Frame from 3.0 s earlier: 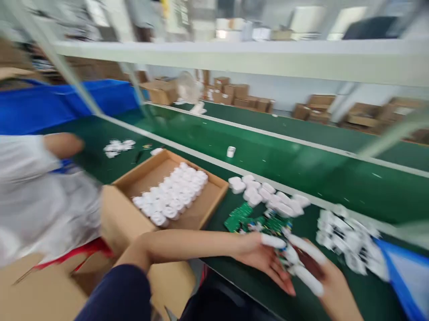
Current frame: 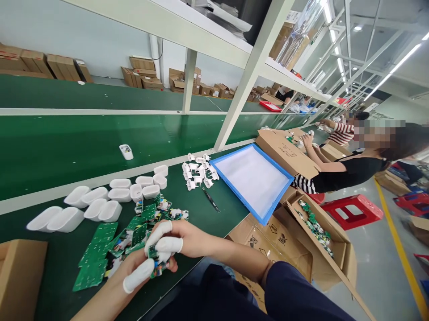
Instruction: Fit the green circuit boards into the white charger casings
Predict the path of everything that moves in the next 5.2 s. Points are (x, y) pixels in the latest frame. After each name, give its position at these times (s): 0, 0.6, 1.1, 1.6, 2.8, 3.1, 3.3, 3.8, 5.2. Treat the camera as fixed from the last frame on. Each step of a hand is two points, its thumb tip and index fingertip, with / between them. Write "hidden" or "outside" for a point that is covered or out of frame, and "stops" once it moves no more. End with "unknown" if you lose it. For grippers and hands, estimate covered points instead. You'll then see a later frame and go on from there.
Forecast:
green circuit board: (158, 258) (149, 244) (159, 244) hidden (134, 206) (122, 223) (116, 224) (111, 231) (94, 270)
white charger casing: (161, 170) (161, 170) (161, 170) (159, 173) (120, 248) (127, 253) (138, 239) (115, 247) (119, 265)
left hand: (160, 262)/(170, 266) (144, 254)/(162, 241) (166, 255)/(165, 233) (151, 244)/(157, 230) (138, 253)/(113, 229) (142, 256)/(117, 231) (144, 249)/(154, 232) (143, 250)/(120, 221) (143, 260)/(124, 229)
right hand: (156, 250)/(150, 252) (170, 223)/(151, 224) (151, 268)/(141, 238) (157, 160)/(157, 160) (146, 207)/(120, 188) (136, 220)/(104, 208) (132, 212)/(106, 207) (122, 227)/(102, 210) (105, 291)/(61, 271)

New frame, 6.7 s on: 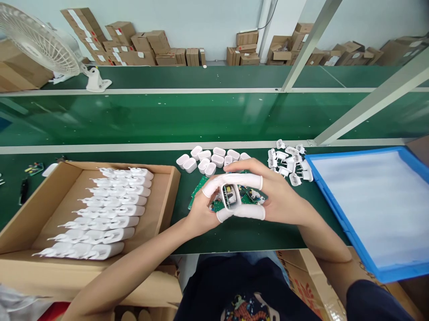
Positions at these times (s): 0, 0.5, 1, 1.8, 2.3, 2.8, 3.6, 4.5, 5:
green circuit board: (230, 195) (237, 157) hidden hidden hidden hidden hidden hidden hidden
white charger casing: (231, 197) (233, 161) (251, 125) (286, 126) stops
white charger casing: (245, 157) (245, 157) (245, 157) (257, 246) hidden hidden (287, 191) (292, 189) (292, 189)
left hand: (241, 213)/(234, 179) (230, 191)/(220, 164) (227, 193)/(235, 186) (250, 249)/(255, 226) (251, 206)/(251, 205) (260, 266)/(266, 248) (250, 222)/(251, 219) (248, 208)/(243, 207) unknown
right hand: (233, 211)/(222, 181) (233, 160)/(229, 142) (245, 127)/(248, 120) (256, 230)/(246, 232) (273, 281)/(269, 261) (273, 303)/(266, 265) (292, 195)/(279, 183) (257, 194)/(256, 187) (212, 179)/(228, 175)

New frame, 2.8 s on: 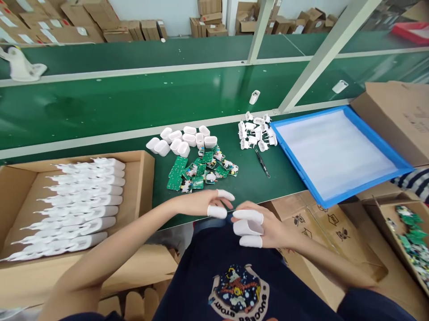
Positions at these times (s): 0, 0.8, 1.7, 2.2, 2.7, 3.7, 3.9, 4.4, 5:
green circuit board: hidden hidden hidden hidden (181, 149) (185, 158) (185, 159) (187, 159) (189, 161)
left hand: (227, 217)/(234, 205) (219, 188)/(222, 186) (214, 175)/(213, 177) unknown
right hand: (239, 241)/(231, 215) (256, 160)/(245, 152) (226, 165)/(224, 159) (173, 152)/(191, 149) (191, 159)/(190, 148) (194, 160)/(193, 159) (195, 158)/(190, 156) (198, 160)/(196, 162) (196, 160)/(197, 163)

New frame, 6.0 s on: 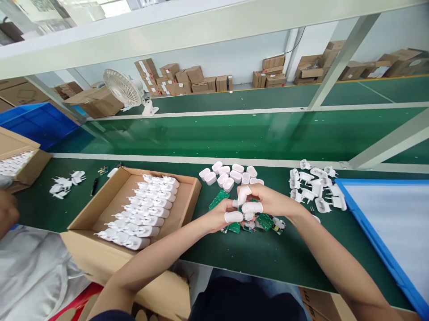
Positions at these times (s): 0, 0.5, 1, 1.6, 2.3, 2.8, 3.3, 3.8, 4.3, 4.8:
white charger casing: (315, 219) (315, 219) (315, 219) (315, 219) (289, 231) (259, 216) (228, 201) (229, 203) stops
green circuit board: (241, 210) (240, 206) (248, 193) (263, 219) (288, 210) (269, 209) (242, 208) (242, 206) (235, 206) (234, 204)
left hand: (245, 218)/(252, 217) (239, 206)/(249, 208) (247, 207)/(242, 194) (258, 231)/(258, 209) (262, 247)/(265, 234) unknown
right hand: (240, 214)/(244, 211) (238, 203)/(239, 201) (236, 202)/(233, 190) (266, 225)/(264, 208) (280, 210)/(281, 200) unknown

